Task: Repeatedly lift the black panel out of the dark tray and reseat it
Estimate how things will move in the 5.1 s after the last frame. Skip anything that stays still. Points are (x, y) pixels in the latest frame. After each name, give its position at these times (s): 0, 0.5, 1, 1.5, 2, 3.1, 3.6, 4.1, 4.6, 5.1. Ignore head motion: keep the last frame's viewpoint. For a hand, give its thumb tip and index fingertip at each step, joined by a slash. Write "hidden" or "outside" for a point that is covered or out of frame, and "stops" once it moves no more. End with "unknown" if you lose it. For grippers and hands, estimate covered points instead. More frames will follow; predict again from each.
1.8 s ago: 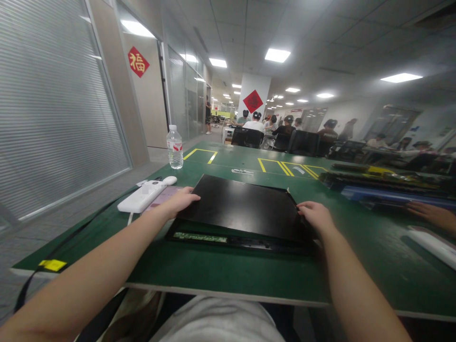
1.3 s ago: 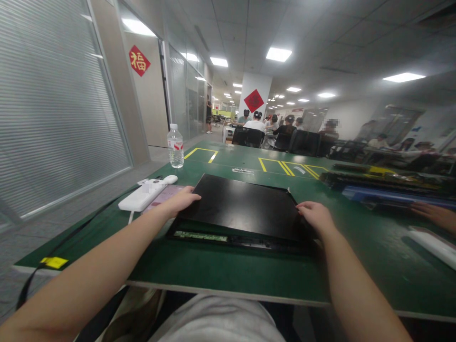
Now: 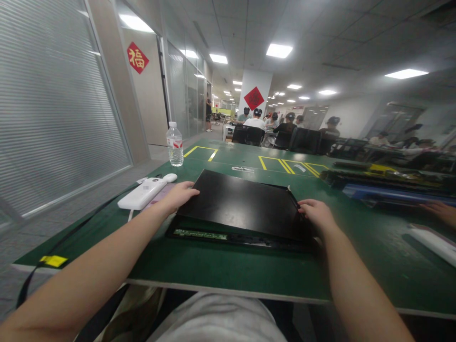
left hand: (199, 192)/(201, 188) (201, 196)/(198, 198) (201, 201)/(195, 201) (201, 203)/(198, 202) (201, 204)/(196, 202) (197, 228)/(211, 205) (192, 229)/(213, 203) (192, 227)/(215, 209) (192, 226)/(213, 211) (194, 229)/(209, 205)
right hand: (302, 207)/(298, 205) (301, 205)/(297, 204) (301, 204)/(298, 204) (301, 205)/(298, 204) (303, 207)/(298, 206) (294, 211)/(288, 207) stops

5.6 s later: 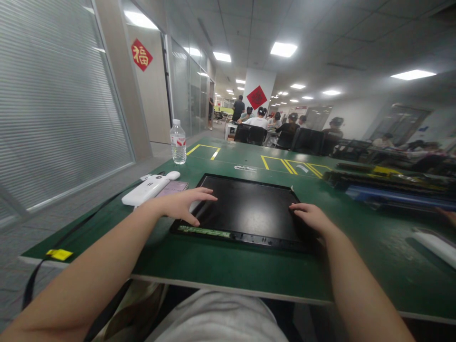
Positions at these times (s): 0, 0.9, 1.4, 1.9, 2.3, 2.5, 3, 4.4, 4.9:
left hand: (198, 225)/(216, 201) (190, 201)/(206, 194) (191, 199)/(205, 197) (190, 200)/(204, 198) (189, 200)/(203, 191) (190, 200)/(203, 192) (196, 194)/(204, 182) (203, 196)/(203, 183) (206, 192)/(205, 179)
right hand: (295, 212)/(289, 209) (305, 218)/(298, 210) (301, 218)/(297, 209) (303, 218)/(297, 210) stops

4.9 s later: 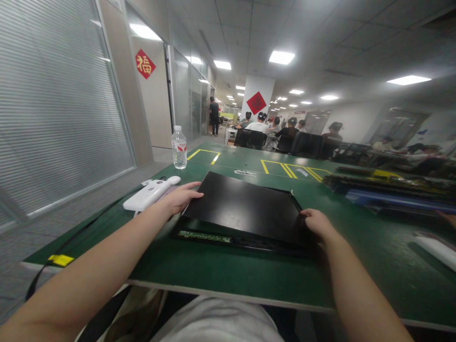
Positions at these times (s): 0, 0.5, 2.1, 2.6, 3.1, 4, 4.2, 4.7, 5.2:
black flat panel: (247, 205) (246, 202) hidden (318, 195) (316, 196) (318, 199) stops
left hand: (207, 197)/(205, 183) (205, 192)/(207, 179) (201, 202)/(207, 189) (193, 204)/(207, 196) stops

